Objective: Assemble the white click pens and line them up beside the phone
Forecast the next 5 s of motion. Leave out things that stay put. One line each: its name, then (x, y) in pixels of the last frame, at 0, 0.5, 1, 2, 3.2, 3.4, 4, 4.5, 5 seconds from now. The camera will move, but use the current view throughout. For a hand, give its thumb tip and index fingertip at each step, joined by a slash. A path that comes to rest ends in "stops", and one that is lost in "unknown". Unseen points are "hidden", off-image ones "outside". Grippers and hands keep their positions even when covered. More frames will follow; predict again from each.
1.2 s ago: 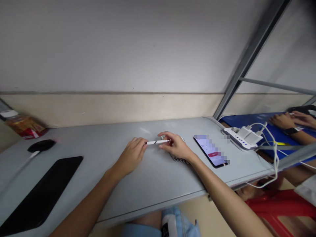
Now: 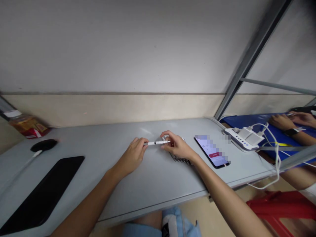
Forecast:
white click pen: (154, 143) (155, 143) (157, 144) (182, 134) (180, 136) (181, 136) (180, 137) (161, 142) (163, 145)
left hand: (147, 146)/(149, 146) (148, 146)/(149, 149) (143, 147)/(147, 151) (140, 147)/(143, 146) (137, 146)/(137, 148) stops
right hand: (162, 145)/(161, 143) (162, 144)/(160, 144) (161, 142)/(162, 151) (179, 125)/(178, 117) (178, 126)/(176, 120) (179, 126)/(177, 120) (175, 128)/(174, 124) (160, 143)/(158, 134) (162, 146)/(162, 142)

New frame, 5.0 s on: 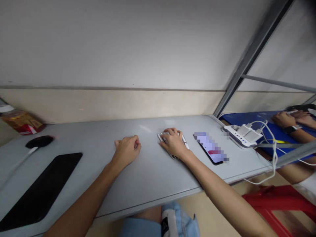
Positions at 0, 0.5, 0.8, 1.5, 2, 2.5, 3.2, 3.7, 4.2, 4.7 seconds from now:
right hand: (161, 143)/(161, 139) (159, 143)/(161, 136) (161, 145)/(163, 137) (170, 133)/(178, 124) (179, 127)/(182, 125) (180, 142)/(180, 132) (182, 139)/(180, 133) (184, 136)/(181, 133) stops

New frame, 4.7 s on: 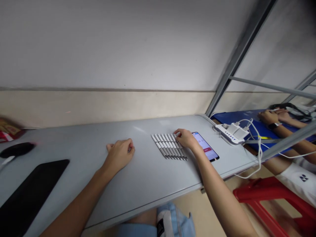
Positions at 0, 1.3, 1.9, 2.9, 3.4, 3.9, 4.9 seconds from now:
bunch of white click pens: (170, 147) (155, 145) (144, 132) (133, 142) (128, 142) (119, 139) (124, 156)
left hand: (132, 148)/(131, 150) (131, 147)/(131, 150) (141, 150)/(143, 143) (143, 146)/(139, 136) (142, 145)/(140, 142) (135, 138)/(131, 138) (134, 140)/(131, 143)
right hand: (178, 138)/(174, 134) (159, 152)/(157, 144) (138, 132)/(144, 126) (133, 151)/(132, 133) (125, 159)/(133, 130) (124, 157)/(133, 132) (132, 155)/(135, 142)

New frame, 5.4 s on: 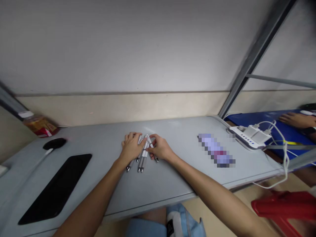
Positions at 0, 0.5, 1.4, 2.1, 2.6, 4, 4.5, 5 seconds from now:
bunch of white click pens: (138, 155) (138, 156) (137, 159) (137, 161) (136, 162) (137, 160) stops
white click pen: (153, 148) (151, 143) (149, 144) (146, 145) (146, 146) (162, 135) (159, 133) (158, 141)
left hand: (145, 138)/(142, 134) (146, 138)/(148, 135) (140, 138)/(141, 138) (138, 140)/(140, 140) (138, 140)/(140, 142) (157, 144)/(157, 140) (154, 140)/(155, 139) (151, 143)/(153, 147)
right hand: (147, 151)/(148, 139) (148, 150)/(147, 137) (145, 156)/(144, 141) (139, 160)/(141, 141) (139, 160)/(140, 141) (160, 127)/(163, 127) (163, 126)/(162, 128) (165, 138)/(167, 148)

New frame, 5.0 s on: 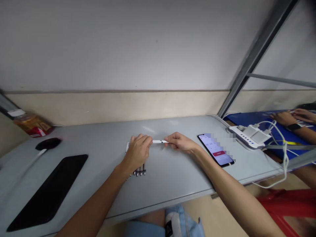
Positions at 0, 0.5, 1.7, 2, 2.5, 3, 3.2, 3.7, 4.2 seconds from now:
white click pen: (157, 142) (155, 142) (157, 146) (156, 142) (147, 137) (156, 136) (156, 140) (153, 144) (154, 141)
left hand: (149, 143)/(151, 147) (151, 143)/(151, 148) (154, 148)/(154, 151) (152, 146)/(155, 145) (147, 139)/(149, 137) (149, 142)/(153, 139) (150, 144)/(155, 142) (152, 146)/(154, 148) (150, 142)/(150, 142)
right hand: (164, 139)/(166, 148) (160, 145)/(158, 143) (161, 146)/(158, 146) (160, 142)/(156, 142) (169, 128)/(164, 128) (165, 136)/(160, 135) (161, 142)/(156, 139) (156, 145)/(155, 145) (160, 142)/(158, 143)

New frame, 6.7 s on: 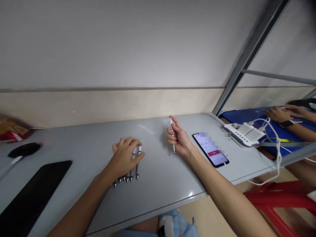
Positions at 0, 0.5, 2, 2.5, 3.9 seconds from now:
white click pen: (173, 136) (172, 136) (177, 149) hidden hidden
white click pen: (138, 162) (141, 160) (137, 148) (144, 145) (144, 142)
left hand: (143, 153)/(142, 148) (145, 154)/(145, 151) (141, 148)/(141, 146) (143, 148)/(145, 144) (138, 145)/(140, 144)
right hand: (171, 124)/(170, 118) (170, 125)/(169, 119) (172, 138)/(173, 135) (153, 143)/(151, 144) (155, 140)/(157, 148)

